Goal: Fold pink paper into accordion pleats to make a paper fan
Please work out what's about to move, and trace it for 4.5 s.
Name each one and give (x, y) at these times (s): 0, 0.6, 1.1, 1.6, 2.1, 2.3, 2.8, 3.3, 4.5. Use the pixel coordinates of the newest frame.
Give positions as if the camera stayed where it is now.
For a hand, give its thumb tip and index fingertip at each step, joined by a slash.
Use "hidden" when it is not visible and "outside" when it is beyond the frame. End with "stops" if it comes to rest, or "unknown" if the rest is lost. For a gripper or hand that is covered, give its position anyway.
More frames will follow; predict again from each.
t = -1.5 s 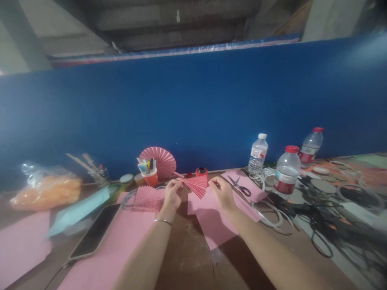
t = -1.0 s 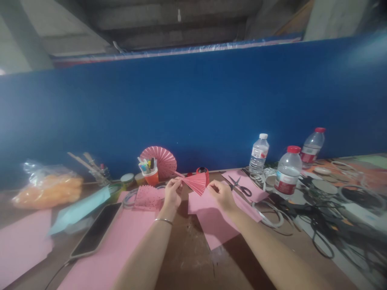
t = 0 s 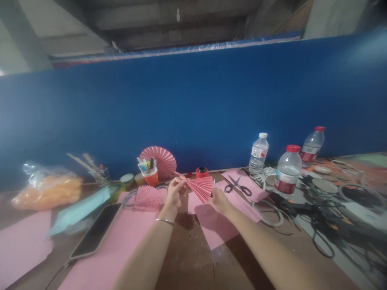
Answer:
pleated pink paper fan: (200, 188) (209, 202) (203, 190) (201, 190) (203, 198) (202, 198) (199, 200) (203, 200) (191, 192)
left hand: (185, 182)/(181, 184) (195, 188)/(188, 187) (193, 176)/(189, 177) (196, 177)/(191, 178) (201, 181)/(195, 182) (199, 179)/(193, 180) (198, 178)/(194, 179) (199, 177)/(194, 180) (196, 176)/(193, 179)
right hand: (207, 197)/(207, 201) (199, 192)/(199, 195) (213, 176)/(212, 178) (210, 187)/(211, 190) (209, 186)/(205, 181) (206, 183)/(202, 182) (208, 182)/(201, 180) (209, 182)/(201, 182) (207, 184)/(202, 183)

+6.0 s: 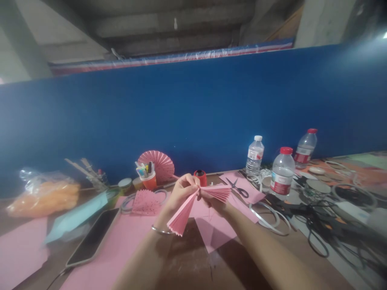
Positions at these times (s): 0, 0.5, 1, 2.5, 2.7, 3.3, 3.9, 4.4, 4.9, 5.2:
pleated pink paper fan: (197, 195) (202, 207) (198, 205) (185, 189) (185, 189) (198, 200) (202, 212) (196, 213) (204, 209) (205, 208)
thin red thread: hidden (208, 191) hidden (198, 181) (196, 182) (203, 190) (209, 198) (209, 197) stops
left hand: (198, 188)/(193, 188) (207, 201)/(203, 200) (204, 197)/(201, 195) (186, 176)/(182, 181) (186, 176)/(181, 181) (203, 193)/(197, 193) (204, 210)/(205, 209) (207, 207)/(210, 206) (211, 203)/(210, 203) (212, 200)/(210, 201)
right hand: (199, 190)/(200, 200) (212, 183)/(213, 191) (207, 181)/(207, 189) (208, 185)/(204, 189) (206, 186)/(203, 190) (204, 183)/(200, 189) (215, 185)/(213, 190) (207, 188)/(209, 195) (211, 182)/(212, 186) (210, 181)/(210, 185)

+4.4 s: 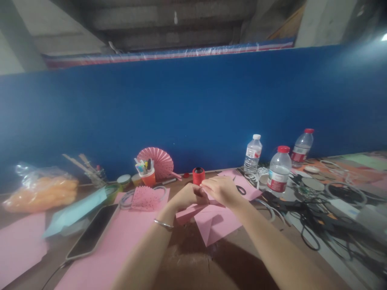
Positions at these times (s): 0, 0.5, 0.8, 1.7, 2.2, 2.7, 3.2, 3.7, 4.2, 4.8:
pleated pink paper fan: (195, 209) (202, 205) (203, 204) (204, 202) (207, 206) (202, 202) (203, 200) (202, 200) (198, 202) (202, 200)
left hand: (205, 203)/(208, 202) (209, 199)/(208, 199) (210, 196)/(208, 197) (204, 199)/(203, 198) (202, 205)/(204, 205) (203, 199)/(202, 198) (204, 199)/(202, 198) (203, 199)/(202, 197) (204, 196)/(203, 194) (205, 199)/(206, 198)
right hand: (205, 185)/(208, 191) (210, 179)/(210, 183) (209, 178)/(208, 182) (212, 190)/(201, 180) (209, 200)/(207, 203) (207, 195)/(208, 198) (208, 195)/(208, 198) (208, 196)/(208, 197) (207, 194)/(207, 195) (209, 195)/(210, 199)

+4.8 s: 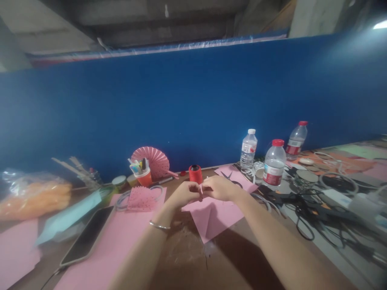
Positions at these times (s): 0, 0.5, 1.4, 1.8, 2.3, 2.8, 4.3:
pleated pink paper fan: (198, 198) (197, 199) (202, 198) (190, 201) (185, 177) (186, 177) (202, 193)
left hand: (201, 197)/(201, 196) (201, 195)/(201, 194) (201, 197)/(201, 196) (197, 189)/(197, 189) (184, 175)/(182, 177) (184, 176)/(183, 176) (199, 191)/(198, 192)
right hand: (205, 193)/(206, 196) (204, 193)/(206, 196) (204, 188)/(207, 192) (197, 185)/(200, 190) (197, 182)/(198, 187) (196, 185)/(196, 190) unknown

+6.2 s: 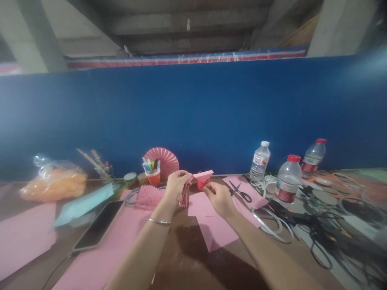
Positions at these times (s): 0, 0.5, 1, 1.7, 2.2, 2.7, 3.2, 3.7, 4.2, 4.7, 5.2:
pleated pink paper fan: (193, 179) (195, 179) (214, 196) (209, 200) (193, 176) (214, 191) (215, 212) (208, 208) (193, 175) (215, 210) (204, 203)
thin red thread: hidden hidden hidden hidden hidden hidden (209, 201) (207, 198) (197, 182) (208, 201) (201, 190)
left hand: (192, 175)/(191, 176) (196, 176)/(192, 178) (210, 197)/(207, 196) (204, 198)/(205, 198) (192, 173)/(189, 176) (209, 192)/(206, 192) (204, 212)/(206, 213) (202, 202)/(205, 204) (192, 173)/(191, 176) (202, 208)/(203, 208) (200, 197)/(200, 198)
right hand: (205, 187)/(202, 191) (206, 187)/(205, 192) (210, 186)/(210, 191) (211, 186)/(210, 194) (202, 189)/(203, 194) (209, 183)/(203, 189) (213, 192)/(213, 194) (212, 188)/(211, 192) (202, 189)/(202, 194) (211, 195)/(213, 199) (206, 186)/(207, 193)

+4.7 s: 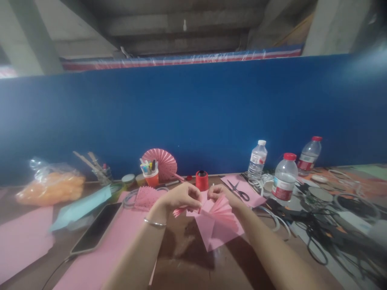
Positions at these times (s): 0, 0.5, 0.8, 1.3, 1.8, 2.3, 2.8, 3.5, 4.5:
pleated pink paper fan: (212, 210) (201, 203) (192, 176) (198, 177) (201, 178) (206, 178) (203, 174) (205, 173) (209, 173)
thin red thread: (205, 201) (198, 190) (194, 184) hidden hidden hidden (201, 183) stops
left hand: (199, 208)/(200, 209) (198, 198)/(198, 198) (190, 175)/(189, 177) (195, 175)/(193, 178) (195, 178)/(196, 179) (198, 179)/(198, 181) (197, 180)/(199, 181) (198, 180)/(199, 180) (200, 183)/(200, 183)
right hand: (208, 195)/(210, 199) (203, 187)/(204, 193) (200, 189)/(199, 194) (201, 187)/(198, 187) (206, 182)/(199, 184) (203, 183)/(202, 186) (203, 185)/(202, 188) (203, 186)/(202, 191) (203, 187)/(206, 191)

